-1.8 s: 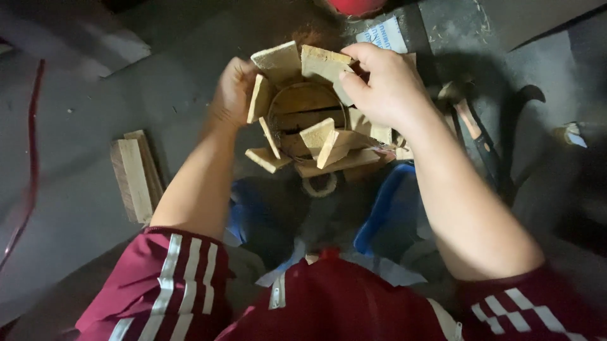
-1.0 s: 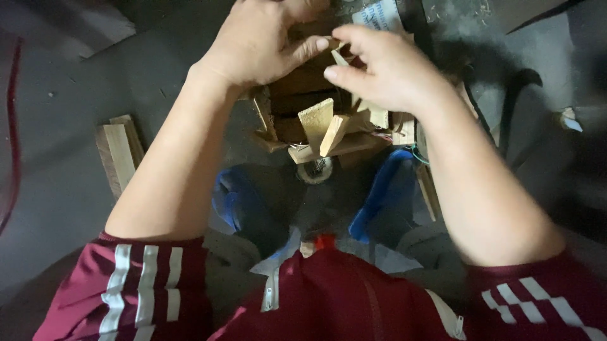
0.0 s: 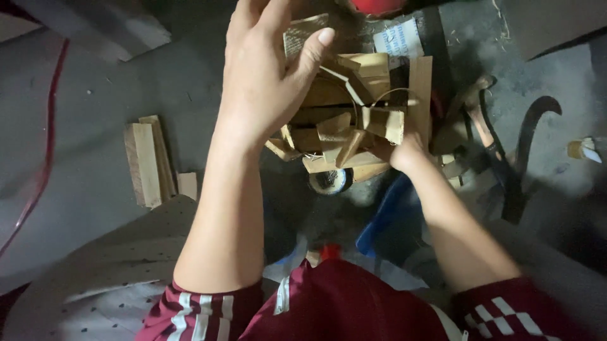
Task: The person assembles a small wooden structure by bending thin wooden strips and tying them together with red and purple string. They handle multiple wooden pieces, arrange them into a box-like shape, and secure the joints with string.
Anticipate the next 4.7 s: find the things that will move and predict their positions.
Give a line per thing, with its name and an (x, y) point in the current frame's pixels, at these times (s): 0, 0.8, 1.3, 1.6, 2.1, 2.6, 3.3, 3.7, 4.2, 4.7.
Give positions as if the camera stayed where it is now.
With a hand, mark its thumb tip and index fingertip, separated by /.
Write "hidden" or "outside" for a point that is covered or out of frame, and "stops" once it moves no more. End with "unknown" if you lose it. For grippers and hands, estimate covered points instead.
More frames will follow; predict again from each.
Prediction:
thin bamboo strip loop: (391, 95) (459, 64) (525, 18) (518, 10) (582, 17) (546, 41) (532, 20) (504, 28) (388, 45) (435, 78)
left hand: (325, 33)/outside (359, 45)/(356, 14) (448, 130)/(447, 76) (454, 147)/(452, 78) (455, 151)/(458, 82) (433, 138)/(442, 53) (433, 137)/(436, 66) (422, 118)/(415, 38) (363, 66)/(372, 38) (446, 105)/(448, 84)
right hand: (370, 146)/(387, 137) (419, 100)/(422, 93) (463, 99)/(470, 70) (472, 106)/(467, 89) (457, 120)/(460, 112) (426, 114)/(431, 104) (414, 127)/(417, 123) (421, 118)/(432, 75) (549, 171)/(540, 148) (439, 184)/(445, 193)

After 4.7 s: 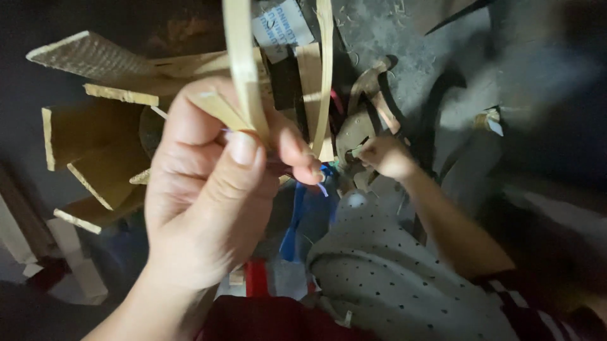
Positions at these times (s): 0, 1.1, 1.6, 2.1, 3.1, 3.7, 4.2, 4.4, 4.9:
thin bamboo strip loop: (270, 81) (327, 97) (330, 112) (374, 127) (371, 131) (367, 101) (359, 99) (356, 102) (364, 111)
flat pale wooden plank: (313, 99) (359, 42) (437, 23) stops
left hand: (250, 144)/(255, 107) (303, 181)/(305, 155) (309, 172)/(315, 155) (352, 184)/(357, 169) (352, 184)/(356, 172) (358, 145)/(346, 104) (355, 148)/(350, 114) (350, 148)/(347, 116) (355, 155)/(353, 126)
right hand: (362, 158)/(369, 166) (364, 98)/(362, 92) (428, 88)/(427, 86) (411, 201)/(421, 204) (417, 211)/(419, 210) (455, 134)/(452, 133) (444, 178)/(446, 178) (449, 187)/(453, 189) (452, 182)/(460, 187)

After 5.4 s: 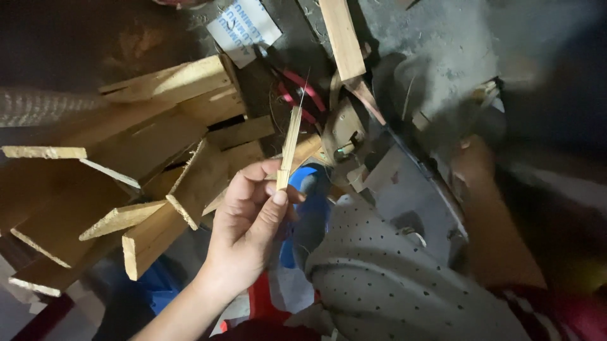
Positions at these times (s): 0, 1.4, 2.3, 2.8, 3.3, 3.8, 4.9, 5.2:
thin bamboo strip loop: (289, 147) (285, 109) (261, 92) (267, 94) (276, 101) (291, 111) (236, 98) (257, 98)
purple string: hidden (319, 134) (316, 134) (339, 156) (341, 160) (336, 164) stops
left hand: (284, 198)/(284, 162) (333, 155)/(336, 163) (315, 148)/(325, 141) (324, 169)/(324, 146) (335, 174)/(335, 161) (320, 162)/(327, 172) (329, 178)/(328, 161) (327, 176)/(328, 161)
right hand: (460, 152)/(459, 154) (386, 203)/(378, 185) (425, 131)/(425, 111) (349, 155)/(352, 147) (354, 154)/(355, 157) (351, 164)/(353, 165) (348, 158)/(349, 161) (345, 160)/(348, 171)

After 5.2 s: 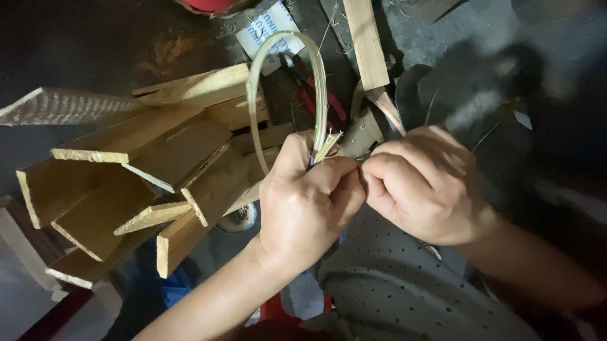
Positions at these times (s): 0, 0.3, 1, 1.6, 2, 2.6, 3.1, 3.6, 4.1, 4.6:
thin bamboo strip loop: (287, 95) (293, 97) (316, 112) (311, 116) (304, 105) (302, 107) (309, 112) (291, 104) (303, 97) (309, 94)
purple string: (359, 163) (361, 163) (374, 187) (358, 179) (368, 172) (364, 171) (361, 170) (359, 169) (371, 163) (372, 163)
left hand: (352, 172)/(354, 158) (356, 175)/(353, 162) (347, 177)/(350, 173) (343, 180)/(348, 177) (340, 169)/(342, 163) (344, 176)/(346, 167) (343, 175)/(345, 169) (346, 173)/(346, 160) (352, 163)/(354, 155) (362, 167)/(360, 162)
right hand: (369, 158)/(373, 168) (367, 164)/(373, 168) (387, 168)/(387, 158) (363, 162)/(367, 158) (380, 161)/(383, 163) (361, 157)/(363, 153) (373, 167)/(374, 157) (371, 157)/(373, 163) (386, 165)/(384, 150) (381, 167)/(385, 154)

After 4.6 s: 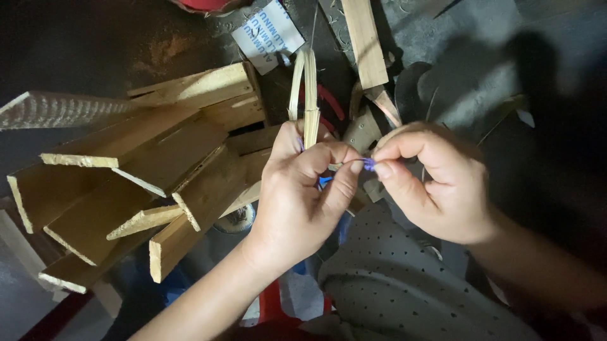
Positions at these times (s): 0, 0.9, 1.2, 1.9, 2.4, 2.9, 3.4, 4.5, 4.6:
thin bamboo strip loop: (304, 95) (302, 93) (287, 92) (315, 101) (314, 121) (303, 124) (348, 123) (350, 120) (346, 117)
purple string: (368, 165) (369, 168) (361, 172) (380, 184) (410, 150) (408, 156) (426, 130) (436, 163) (391, 153)
left hand: (358, 169)/(356, 164) (352, 168)/(356, 160) (350, 171)/(354, 156) (358, 176)/(360, 170) (345, 179)/(349, 174) (328, 154)/(331, 149) (339, 157)/(338, 121) (326, 144)/(345, 131) (325, 147)/(343, 130)
right hand: (378, 169)/(382, 156) (379, 178)/(382, 158) (374, 178)/(375, 167) (368, 175)/(372, 162) (440, 126)/(445, 116) (488, 121)/(487, 123) (434, 149)/(435, 139) (439, 194)/(433, 194) (420, 173)/(410, 171)

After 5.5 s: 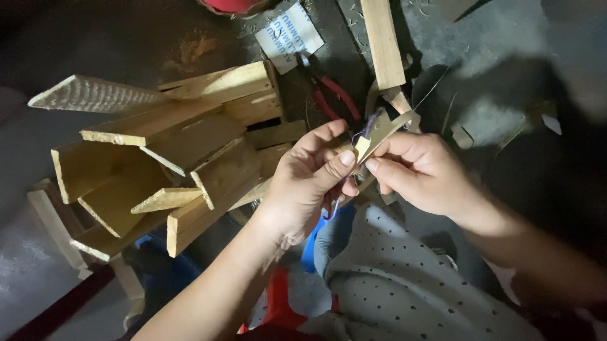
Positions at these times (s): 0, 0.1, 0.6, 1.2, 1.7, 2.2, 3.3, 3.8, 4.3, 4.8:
thin bamboo strip loop: (381, 137) (382, 137) (372, 153) (362, 143) (376, 154) (377, 149) (353, 130) (345, 123) (345, 115) (349, 132)
purple string: (371, 126) (372, 125) (360, 167) (380, 130) (343, 94) (312, 125) (343, 133) (323, 115) (383, 135) (373, 140)
left hand: (346, 160)/(348, 131) (349, 160)/(358, 136) (337, 148)/(341, 146) (364, 181)/(375, 169) (339, 135)/(337, 142) (331, 121)/(333, 127) (351, 163)/(358, 138) (312, 118)/(318, 115) (318, 121)/(320, 115) (337, 152)/(343, 150)
right hand: (376, 166)/(366, 166) (374, 168)/(362, 164) (375, 181)/(359, 169) (396, 62)/(392, 67) (377, 45)/(365, 15) (335, 146)/(332, 125) (351, 116)/(340, 124) (345, 134)/(340, 106) (351, 118)/(339, 120) (346, 143)/(370, 183)

